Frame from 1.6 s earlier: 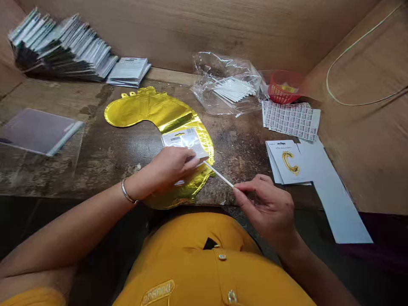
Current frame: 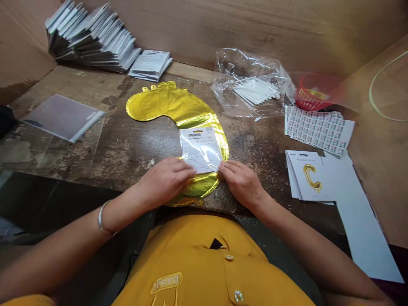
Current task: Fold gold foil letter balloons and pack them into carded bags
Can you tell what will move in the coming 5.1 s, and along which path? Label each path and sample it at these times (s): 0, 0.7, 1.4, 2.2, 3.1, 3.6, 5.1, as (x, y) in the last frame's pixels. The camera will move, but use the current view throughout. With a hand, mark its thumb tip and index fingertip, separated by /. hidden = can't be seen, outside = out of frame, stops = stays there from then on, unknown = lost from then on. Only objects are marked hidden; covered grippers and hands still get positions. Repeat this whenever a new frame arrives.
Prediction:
carded balloon pack in clear bag: (201, 150) (209, 149) (210, 148) (206, 155) (205, 147) (211, 140) (148, 60)
left hand: (192, 176)/(199, 170) (186, 181)/(192, 177) (186, 181)/(193, 176) (200, 184)/(203, 176) (194, 165)/(189, 139) (193, 146)/(191, 129) (231, 114)/(237, 104)
right hand: (222, 172)/(215, 170) (194, 185)/(187, 183) (193, 180)/(192, 184) unknown

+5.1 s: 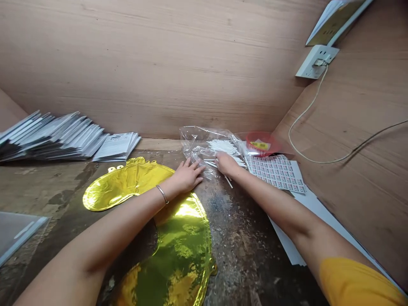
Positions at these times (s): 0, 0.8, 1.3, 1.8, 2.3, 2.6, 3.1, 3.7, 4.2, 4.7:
gold foil letter C balloon: (182, 214) (182, 214) (180, 204) (180, 208) (181, 205) (180, 203) (182, 200) (177, 199) (161, 132) (184, 230)
left hand: (202, 178)/(205, 167) (198, 197)/(201, 184) outside outside outside outside outside (170, 282)/(176, 258) (166, 234)/(169, 225) (128, 217)/(133, 201)
right hand: (213, 161)/(213, 158) (232, 176)/(230, 175) outside/(187, 298) outside/(182, 268) (157, 303)/(158, 303) (159, 281)/(167, 289) (164, 267)/(167, 275) (185, 284)/(170, 268) (170, 130)/(170, 135) outside

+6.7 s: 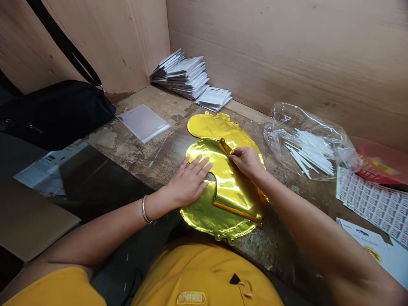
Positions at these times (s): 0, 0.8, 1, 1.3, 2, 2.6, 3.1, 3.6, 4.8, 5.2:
gold foil letter C balloon: (229, 180) (236, 170) (236, 171) (234, 177) (231, 171) (230, 169) (229, 164) (240, 176) (234, 175) (234, 177)
left hand: (206, 182)/(210, 169) (223, 218)/(230, 203) (220, 225)/(228, 205) (222, 227)/(232, 211) (209, 214)/(214, 201) (197, 155)/(191, 147) (206, 142)/(203, 142) (235, 214)/(233, 215) (221, 186)/(217, 160) (226, 183)/(221, 183)
right hand: (230, 156)/(230, 157) (221, 208)/(226, 182) (224, 223)/(227, 193) (247, 242)/(251, 210) (221, 219)/(224, 191) (222, 220)/(225, 192) (224, 221)/(228, 192) (279, 228)/(301, 201) (252, 187)/(258, 197) (253, 190)/(258, 199)

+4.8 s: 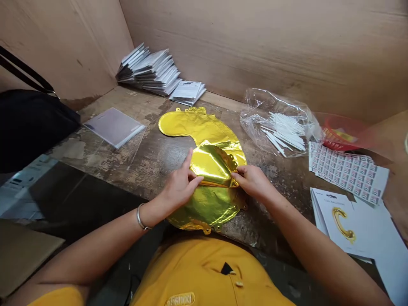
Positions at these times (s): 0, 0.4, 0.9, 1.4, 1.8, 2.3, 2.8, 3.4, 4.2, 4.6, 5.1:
gold foil letter C balloon: (214, 165) (214, 167) (211, 170) (211, 164) (219, 166) (220, 172) (220, 187) (219, 176) (214, 176) (219, 179) (224, 199)
left hand: (201, 178)/(194, 153) (206, 174)/(203, 175) (210, 178)/(207, 159) (202, 152)/(205, 137) (210, 180)/(212, 161) (217, 193)/(213, 194) (204, 195)/(203, 197) (204, 182)/(205, 184) (199, 191)/(202, 166) (217, 202)/(213, 205) (203, 201)/(215, 199)
right hand: (232, 174)/(239, 182) (234, 176)/(239, 184) (212, 183)/(211, 162) (211, 184)/(212, 163) (230, 189)/(224, 167) (232, 199)/(223, 186) (231, 221)/(227, 198) (229, 185)/(233, 192) (215, 198)/(217, 176) (225, 200)/(219, 186) (240, 207)/(227, 200)

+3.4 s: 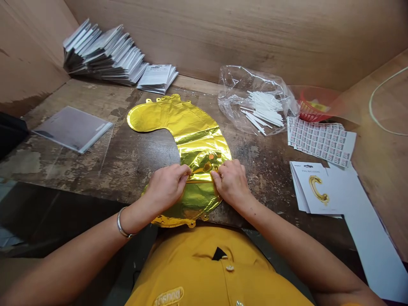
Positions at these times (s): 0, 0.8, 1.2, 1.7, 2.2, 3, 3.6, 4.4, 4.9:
gold foil letter C balloon: (201, 165) (196, 166) (200, 168) (208, 188) (208, 182) (208, 179) (296, 170) outside outside
white folded card with gold C print: (317, 188) (317, 188) (317, 188) (317, 188) (317, 188) (317, 188) (317, 188) (326, 189) (309, 175)
left hand: (186, 175)/(188, 175) (182, 184)/(182, 157) (200, 192)/(197, 196) (187, 194)/(199, 189) (191, 188)/(194, 189) (194, 189)/(205, 183) (219, 158)/(232, 152) (301, 198)/(320, 173) (298, 152)/(300, 153)
right hand: (213, 172)/(218, 179) (199, 188)/(200, 165) (208, 189)/(202, 176) (225, 193)/(212, 188) (223, 189)/(217, 190) (215, 191)/(209, 176) (320, 193)/(307, 185) outside/(406, 234) outside

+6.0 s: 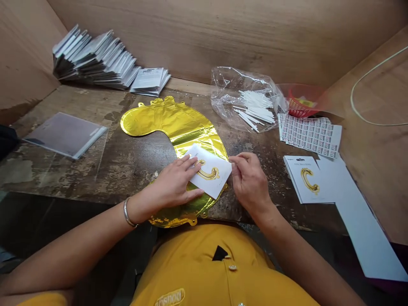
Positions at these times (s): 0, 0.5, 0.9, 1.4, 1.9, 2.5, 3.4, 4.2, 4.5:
white folded card with gold C print: (207, 171) (207, 169) (222, 168) (191, 167) (210, 155) (212, 156) (237, 147) (227, 185) (226, 185)
clear self-seal plastic sleeve: (65, 135) (65, 135) (65, 135) (65, 135) (65, 135) (68, 136) (177, 151) (181, 161) (180, 160)
left hand: (200, 188)/(201, 166) (208, 164)/(206, 158) (204, 162)/(201, 156) (192, 171)/(186, 162) (183, 192)/(188, 176) (75, 135)/(71, 137) (164, 148)/(160, 156) (199, 169)/(204, 157) (200, 172)/(205, 157)
right hand: (228, 168)/(225, 162) (219, 176)/(232, 160) (231, 180)/(220, 169) (220, 185)/(216, 157) (216, 158)/(216, 156) (215, 161)/(215, 161) (245, 154)/(243, 151) (234, 186)/(228, 182) (233, 185)/(227, 179)

